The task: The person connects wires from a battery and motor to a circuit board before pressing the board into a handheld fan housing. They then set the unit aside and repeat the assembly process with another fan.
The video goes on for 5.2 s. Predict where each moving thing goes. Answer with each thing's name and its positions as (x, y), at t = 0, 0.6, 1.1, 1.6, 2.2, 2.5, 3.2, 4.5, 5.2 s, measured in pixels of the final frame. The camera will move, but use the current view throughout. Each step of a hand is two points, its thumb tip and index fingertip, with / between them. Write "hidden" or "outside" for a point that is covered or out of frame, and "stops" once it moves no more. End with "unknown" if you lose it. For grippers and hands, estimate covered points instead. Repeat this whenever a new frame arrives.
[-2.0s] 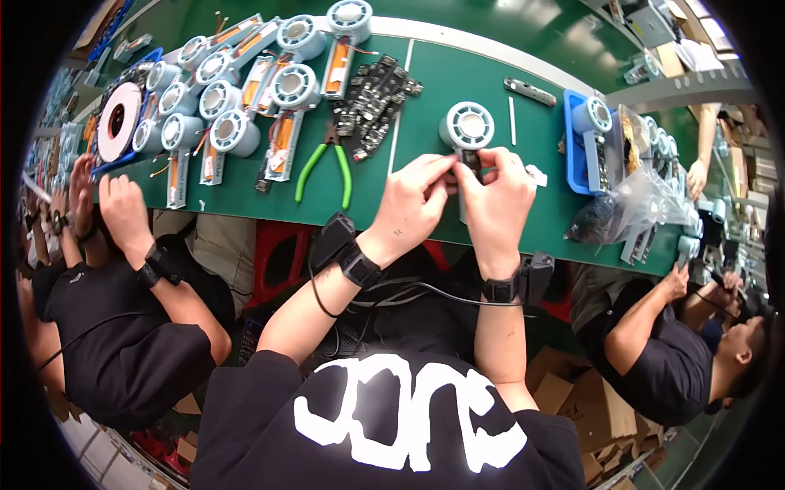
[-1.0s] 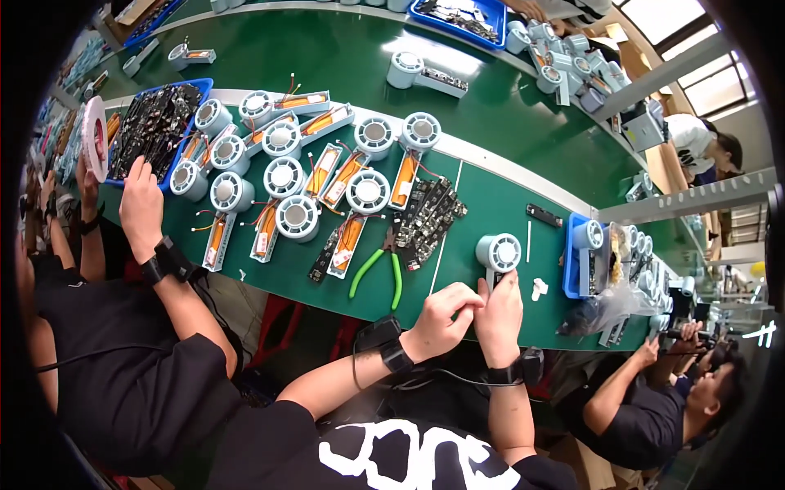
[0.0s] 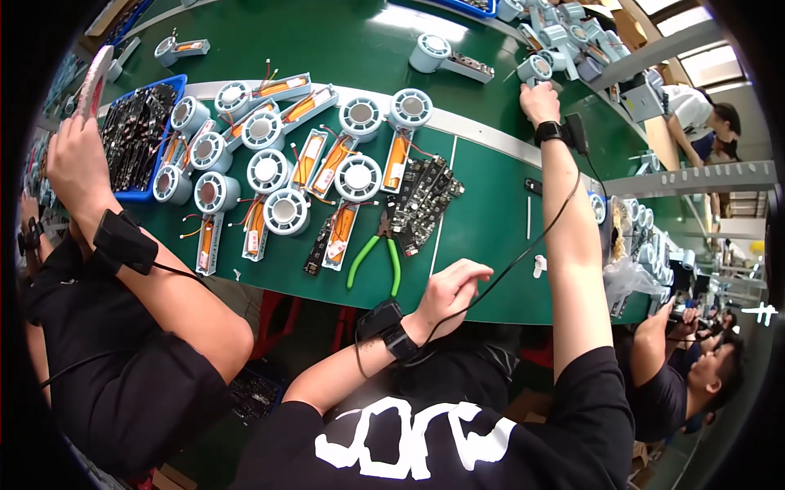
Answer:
light blue handheld fan housing: (536, 78) (582, 117) (629, 186) stops
light blue handheld fan housing: (405, 131) (405, 131) (405, 131) (405, 131) (405, 131) (430, 137) (517, 262) stops
narrow black circuit board: hidden hidden hidden (486, 319) (443, 338) (429, 353) (525, 322) (523, 307) (529, 292)
left hand: (477, 283)/(490, 275) (478, 450)/(499, 445) (369, 429)/(380, 412) (464, 352)/(472, 323) (451, 351)/(450, 329) (434, 362)/(436, 348) (526, 322)/(530, 315) (530, 296)/(535, 283) (532, 294)/(536, 280)
right hand: (524, 85)/(545, 89) (589, 97)/(611, 92) (550, 205)/(551, 187) (490, 251)/(506, 226) (472, 162)/(488, 122) (475, 178)/(478, 125) (564, 296)/(577, 269) (546, 296)/(548, 291) (542, 293)/(546, 293)

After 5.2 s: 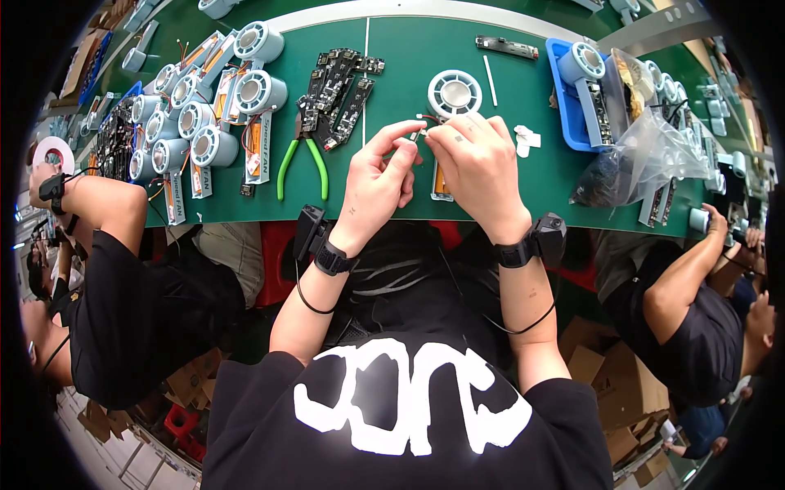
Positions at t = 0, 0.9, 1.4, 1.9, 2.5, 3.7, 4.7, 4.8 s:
narrow black circuit board: (410, 145) (411, 149) (411, 152) (408, 148) (468, 196) (502, 178) (497, 166) (494, 166)
left hand: (412, 144)/(423, 125) (410, 150)/(426, 132) (409, 154)/(428, 137) (406, 155)/(414, 130) (436, 147)/(447, 139) (486, 149)/(491, 138) (476, 151)/(478, 144) (476, 151)/(478, 144)
right hand: (432, 140)/(438, 140) (430, 146)/(436, 141) (431, 146)/(435, 136) (439, 154)/(447, 131) (455, 206)/(471, 161) (505, 172)/(501, 140) (493, 173)/(495, 142) (490, 173)/(494, 142)

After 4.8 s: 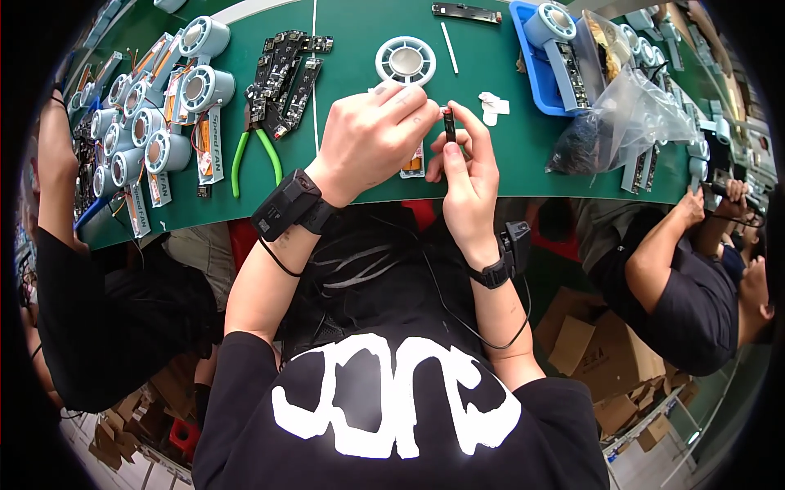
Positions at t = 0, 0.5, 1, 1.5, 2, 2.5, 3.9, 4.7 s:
narrow black circuit board: (450, 135) (449, 132) (446, 137) (455, 132) (469, 110) (473, 113) (461, 132) (456, 137)
left hand: (426, 120)/(427, 111) (424, 117)/(431, 103) (424, 120)/(429, 104) (381, 110)/(379, 92) (402, 101)/(406, 85) (401, 96)/(403, 81) (431, 110)/(432, 102) (430, 115)/(430, 103)
right hand: (446, 144)/(447, 107) (448, 142)/(442, 103) (449, 147)/(435, 108) (454, 141)/(440, 102) (467, 121)/(465, 81) (461, 116)/(465, 76) (448, 136)/(453, 96) (451, 144)/(441, 103)

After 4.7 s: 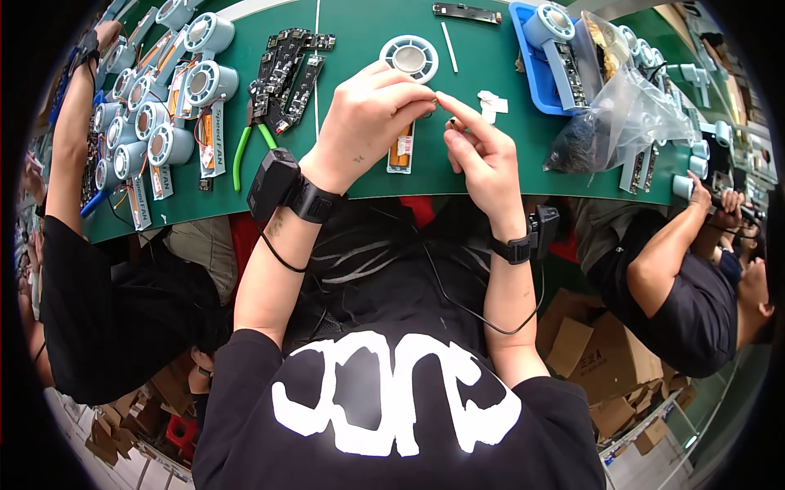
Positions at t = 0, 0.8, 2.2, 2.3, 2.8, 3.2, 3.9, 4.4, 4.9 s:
light blue handheld fan housing: (406, 93) (403, 94) (400, 96) (399, 93) (398, 97) (402, 95) (387, 99) (377, 102) (354, 103)
narrow black circuit board: (454, 129) (454, 131) (426, 119) (425, 117) (422, 119) (424, 121) (394, 125) (368, 136) (344, 132)
left hand: (428, 106)/(429, 94) (403, 114)/(404, 92) (362, 120)/(392, 92) (360, 119)/(387, 90) (357, 118)/(388, 87) (364, 119)/(396, 88) (357, 132)/(378, 94) (352, 137)/(372, 100) (327, 135)/(342, 109)
right hand: (449, 136)/(439, 96) (451, 120)/(433, 92) (424, 124)/(424, 88) (424, 123)/(423, 87) (424, 125)/(421, 93) (423, 130)/(423, 92) (401, 130)/(406, 96) (385, 130)/(389, 95) (360, 126)/(372, 102)

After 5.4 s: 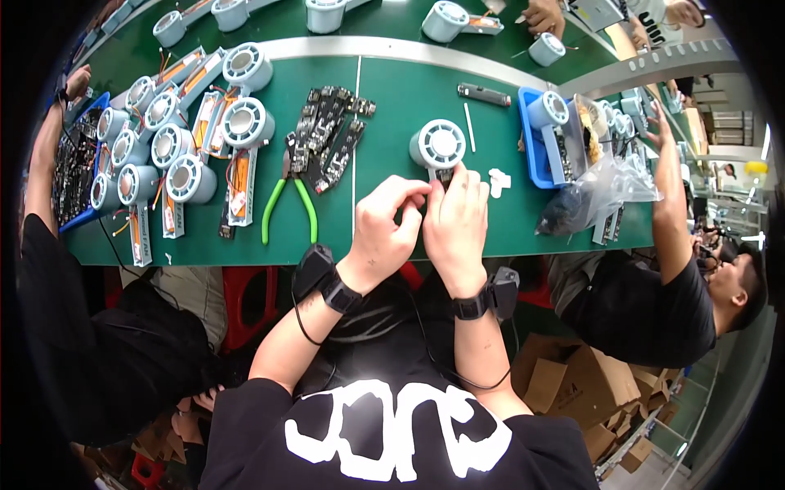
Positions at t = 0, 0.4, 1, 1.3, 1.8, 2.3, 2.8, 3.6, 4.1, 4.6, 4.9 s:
light blue handheld fan housing: (439, 168) (451, 149) outside outside (574, 1) (590, 1) (632, 26) (632, 26) hidden hidden hidden
narrow black circuit board: (445, 181) hidden hidden hidden hidden hidden (631, 26) hidden hidden hidden hidden
light blue handheld fan housing: (334, 10) (334, 10) (334, 10) (334, 10) (334, 10) (334, 10) (334, 10) (444, 141) (498, 216) (503, 214) (511, 198)
narrow black circuit board: hidden hidden hidden hidden hidden hidden hidden hidden hidden (409, 108) (462, 208)
left hand: (408, 201)/(426, 187) (424, 185)/(438, 174) (429, 166)/(443, 154) (440, 150)/(451, 144) (468, 127)/(479, 119) (480, 138)/(492, 133) (470, 189)/(483, 185) (395, 216)/(405, 206) (366, 108)/(369, 79) (406, 125)/(417, 86) (477, 225)/(482, 190)
right hand: (430, 184)/(455, 164) (441, 172)/(466, 147) (554, 15)/(569, 23) outside (555, 1)/(573, 7) (580, 6)/(589, 14) (517, 3)/outside (455, 215)/(446, 168) (536, 227)/(511, 211) (539, 243)/(536, 239) (541, 255)/(544, 241)

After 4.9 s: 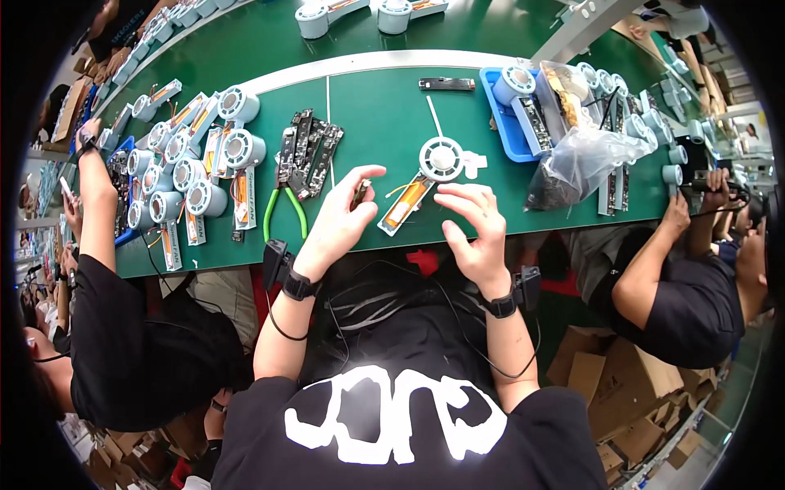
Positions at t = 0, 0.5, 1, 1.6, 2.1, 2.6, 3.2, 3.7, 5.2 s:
narrow black circuit board: (361, 192) (404, 169) (440, 190) (455, 120) (384, 191) (392, 189) (395, 187) (395, 196) (460, 215)
left hand: (376, 205)/(379, 176) (430, 167)/(428, 156) (467, 190)/(463, 172) (457, 114)/(467, 93) (386, 193)/(391, 177) (394, 191)/(398, 179) (396, 189)/(401, 177) (391, 199)/(402, 181) (440, 192)/(445, 185)
right hand: (445, 222)/(435, 207) (458, 173)/(453, 156) (488, 169)/(484, 142) (492, 132)/(492, 123) (402, 189)/(400, 182) (403, 190)/(404, 181) (406, 189)/(405, 182) (407, 195)/(407, 189) (459, 201)/(451, 181)

